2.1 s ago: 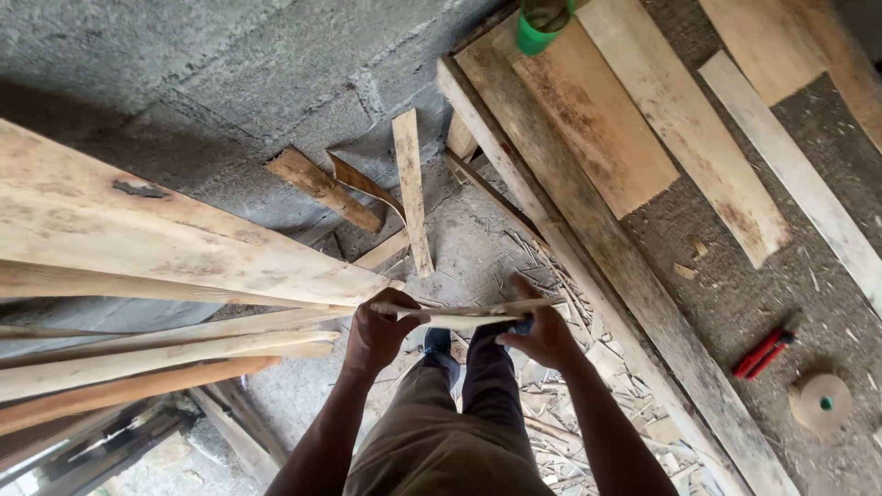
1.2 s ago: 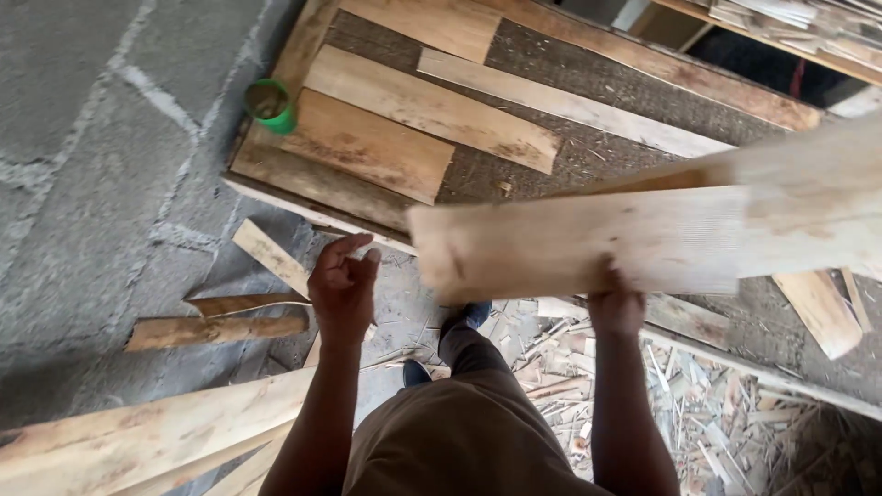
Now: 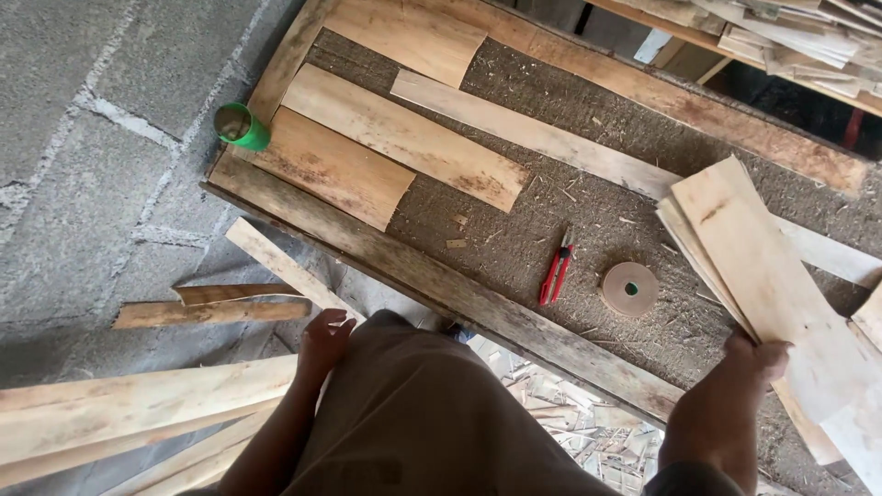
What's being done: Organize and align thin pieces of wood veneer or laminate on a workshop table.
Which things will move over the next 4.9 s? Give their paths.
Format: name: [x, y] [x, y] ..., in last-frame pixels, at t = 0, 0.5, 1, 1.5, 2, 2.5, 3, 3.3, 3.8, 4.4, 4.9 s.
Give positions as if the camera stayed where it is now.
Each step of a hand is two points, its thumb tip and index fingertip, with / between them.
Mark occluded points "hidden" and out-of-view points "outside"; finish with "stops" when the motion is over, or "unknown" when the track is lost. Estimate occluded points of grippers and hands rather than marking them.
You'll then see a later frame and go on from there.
stack of pale veneer sheets: [772, 296] [767, 292] [776, 312] [768, 314] [764, 317] [747, 298] stops
red utility knife: [557, 270] [557, 270] [557, 270] [557, 270] [557, 270] [557, 270] [544, 262] [536, 258] [524, 250] [463, 222] [463, 222]
long narrow pale veneer strip: [593, 157] [593, 157] [593, 157] [593, 157] [593, 157] [593, 157] [593, 157] [593, 157] [593, 157] [593, 157] [567, 160]
left hand: [352, 320]/[343, 312] [359, 302]/[346, 292] [361, 296]/[351, 286] [358, 278]/[350, 269] [350, 271]/[342, 264] [354, 242]/[348, 233] [374, 183]/[373, 163] [374, 164]/[369, 134] [372, 156]/[358, 125] [368, 154]/[355, 125] [362, 154]/[351, 125]
right hand: [808, 335]/[794, 309] [805, 341]/[776, 337] [780, 357]/[751, 358] [775, 364]/[756, 358] [768, 367]/[748, 352] [626, 283]/[627, 291] [514, 238]/[523, 234] [519, 250]/[539, 235] [544, 266]/[578, 263] [507, 200]/[518, 179] [507, 157]/[513, 118]

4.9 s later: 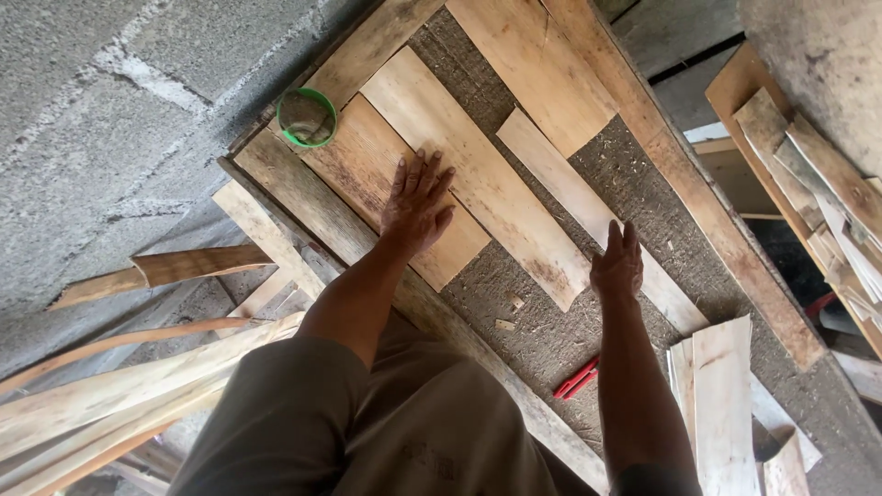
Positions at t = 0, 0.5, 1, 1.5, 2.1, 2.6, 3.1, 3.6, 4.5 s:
long narrow pale veneer strip: [617, 241] [623, 247] [599, 234] [581, 213] [561, 210] [565, 217] [566, 218] [569, 222] [573, 229]
left hand: [452, 206]/[450, 165] [451, 207]/[450, 165] [449, 207]/[448, 165] [449, 208]/[447, 167] [449, 208]/[447, 167] [449, 207]/[446, 165] [450, 207]/[449, 165] [452, 208]/[445, 163] [463, 90]/[442, 35]
right hand: [592, 255]/[617, 221] [603, 253]/[617, 218] [570, 224]/[583, 191] [540, 191]/[554, 160] [535, 195]/[556, 161] [545, 197]/[564, 176] [544, 197]/[563, 177] [546, 201]/[569, 182] [549, 217]/[580, 200]

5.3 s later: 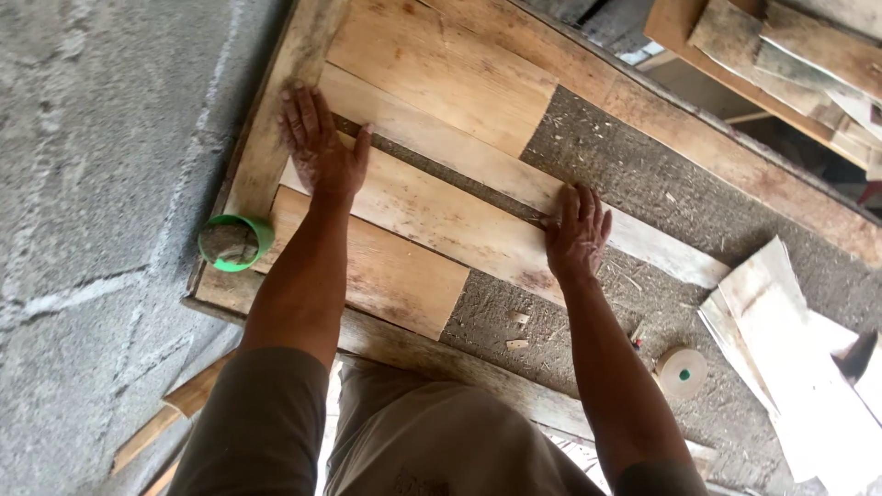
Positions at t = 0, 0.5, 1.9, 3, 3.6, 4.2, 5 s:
right hand: [550, 224]/[569, 185] [551, 218]/[564, 187] [557, 217]/[564, 190] [523, 144]/[527, 149] [524, 141]/[526, 150] [510, 208]/[533, 164] [506, 203]/[530, 166]

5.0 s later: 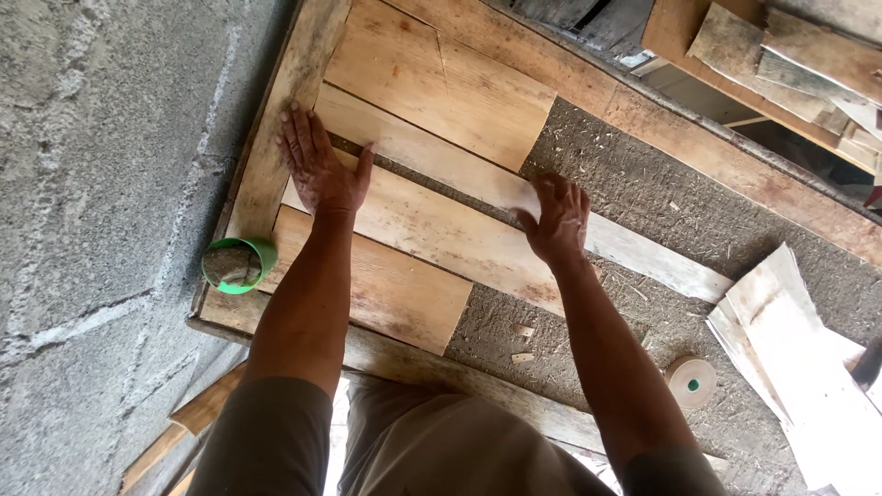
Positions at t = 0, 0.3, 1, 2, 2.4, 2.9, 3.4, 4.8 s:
long narrow pale veneer strip: [558, 211] [564, 211] [561, 208] [536, 194] stops
wide pale veneer sheet with dark speckles: [430, 229] [430, 229] [430, 229] [430, 229] [438, 223] [441, 222] [441, 220] [499, 184]
left hand: [374, 140]/[304, 110] [374, 141]/[305, 107] [372, 141]/[304, 108] [374, 152]/[311, 121] [380, 225]/[332, 196] [382, 226]/[332, 196] [380, 224]/[331, 194] [400, 236]/[384, 220]
right hand: [508, 214]/[531, 176] [531, 157]/[534, 156] [523, 158]/[525, 163] [542, 306]/[592, 270] [586, 290]/[597, 286] [583, 292]/[592, 289] [584, 292]/[591, 286] [626, 305]/[624, 298]

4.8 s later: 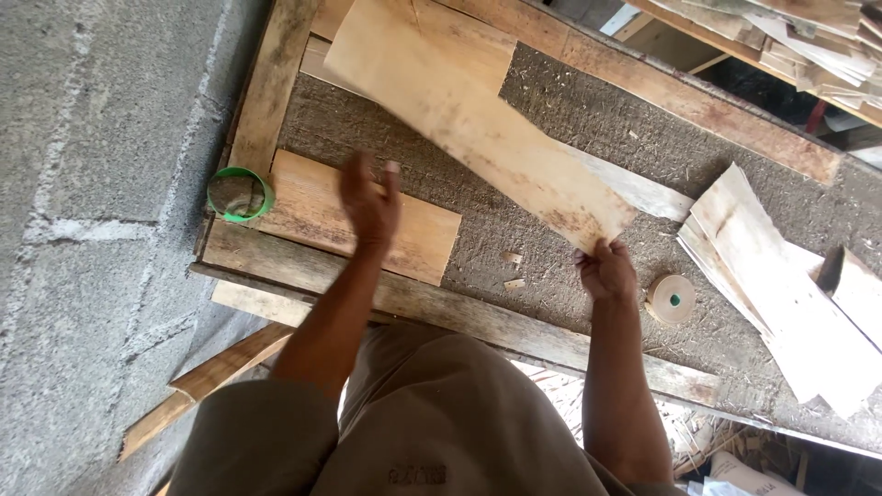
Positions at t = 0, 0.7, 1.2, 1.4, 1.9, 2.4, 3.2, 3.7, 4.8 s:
wide pale veneer sheet with dark speckles: [475, 124] [559, 83] [504, 222] [486, 237] [477, 174] [442, 162] [427, 154] stops
left hand: [387, 160]/[373, 151] [457, 150]/[467, 144] [454, 184]/[416, 188] [447, 196]/[411, 193] [361, 175]/[355, 168] [334, 192]/[314, 171] [330, 199]/[321, 157] [329, 206]/[327, 156] [342, 151]/[288, 136]
right hand: [601, 234]/[599, 229] [589, 254]/[583, 234] [695, 267]/[661, 250] [651, 270]/[639, 261] [621, 249]/[619, 243] [582, 212]/[579, 209] [571, 196]/[571, 195] [554, 207]/[574, 198] [552, 211]/[572, 197]

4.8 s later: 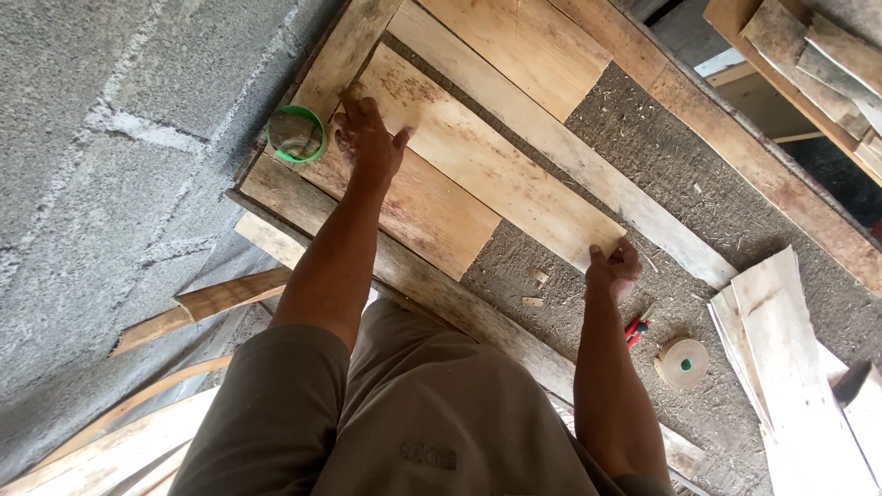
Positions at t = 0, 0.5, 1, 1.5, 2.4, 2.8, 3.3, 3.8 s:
left hand: [408, 131]/[362, 102] [411, 127]/[354, 91] [421, 138]/[357, 93] [418, 139]/[357, 95] [415, 139]/[365, 93] [419, 137]/[364, 91] stops

